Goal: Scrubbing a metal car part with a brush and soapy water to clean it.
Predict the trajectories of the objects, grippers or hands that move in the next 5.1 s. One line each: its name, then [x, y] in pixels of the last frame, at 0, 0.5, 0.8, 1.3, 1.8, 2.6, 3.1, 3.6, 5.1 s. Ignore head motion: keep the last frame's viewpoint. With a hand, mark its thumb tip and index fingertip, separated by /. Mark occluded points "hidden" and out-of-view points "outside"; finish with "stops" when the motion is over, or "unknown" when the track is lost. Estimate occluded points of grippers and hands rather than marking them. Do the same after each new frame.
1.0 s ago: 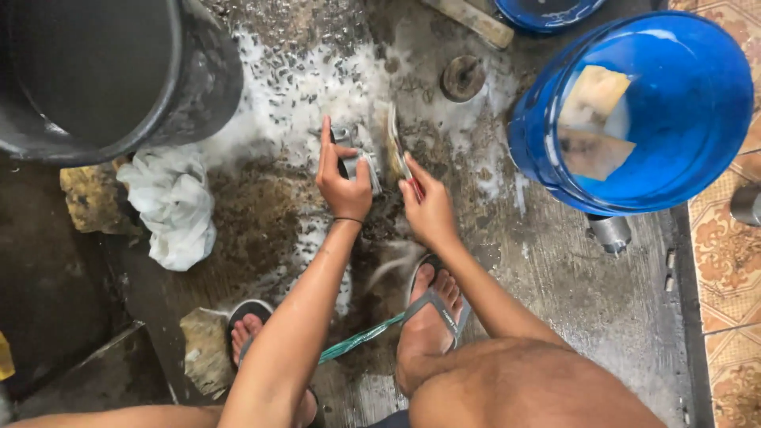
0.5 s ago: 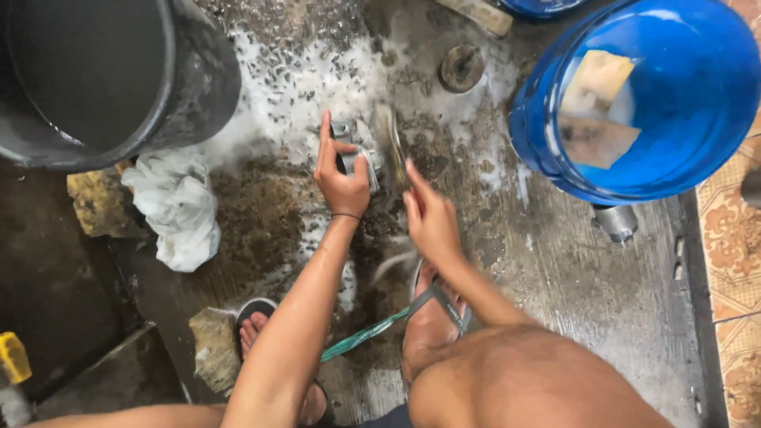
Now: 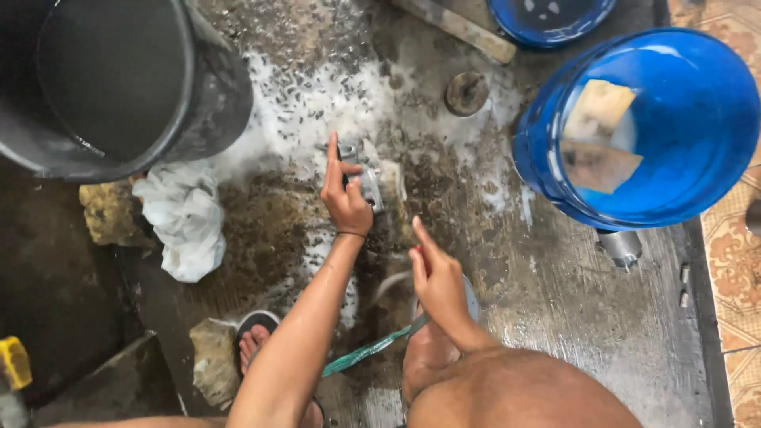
silver metal car part housing: [365, 181] [363, 172] [364, 176] [363, 173] [358, 178] [359, 185] [355, 178] [354, 176] [347, 192]
wire brush with red handle: [404, 214] [408, 168] [412, 191] [402, 170] [401, 223] [401, 218] [389, 172] [393, 177] [418, 207]
left hand: [354, 176]/[334, 136] [353, 168]/[339, 135] [349, 170]/[335, 136] [351, 172]/[340, 137] [350, 176]/[332, 140] [351, 183]/[338, 143] [351, 180]/[357, 166] [352, 179]/[337, 135] [321, 162]/[322, 160]
right hand: [414, 255]/[413, 219] [410, 205]/[414, 175] [415, 223]/[419, 194] [405, 208]/[408, 176] [406, 262]/[409, 229] [409, 255]/[408, 219] [396, 200]/[395, 172] [402, 215]/[404, 181] [422, 243]/[428, 210]

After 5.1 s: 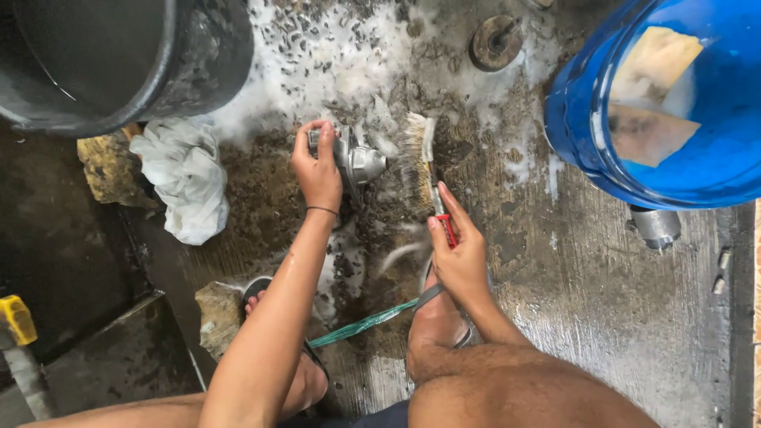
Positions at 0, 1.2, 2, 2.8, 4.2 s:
silver metal car part housing: [354, 160] [342, 140] [352, 166] [348, 154] [357, 134]
wire brush with red handle: [430, 181] [446, 181] [402, 184] [402, 198] [393, 135]
left hand: [327, 125]/[327, 123] [289, 123]/[317, 116] [312, 165]/[315, 156] [358, 159]/[338, 149] [339, 131]/[351, 119]
right hand: [433, 220]/[441, 184] [446, 225]/[456, 189] [409, 222]/[411, 186] [408, 236]/[407, 200] [406, 175]/[402, 139]

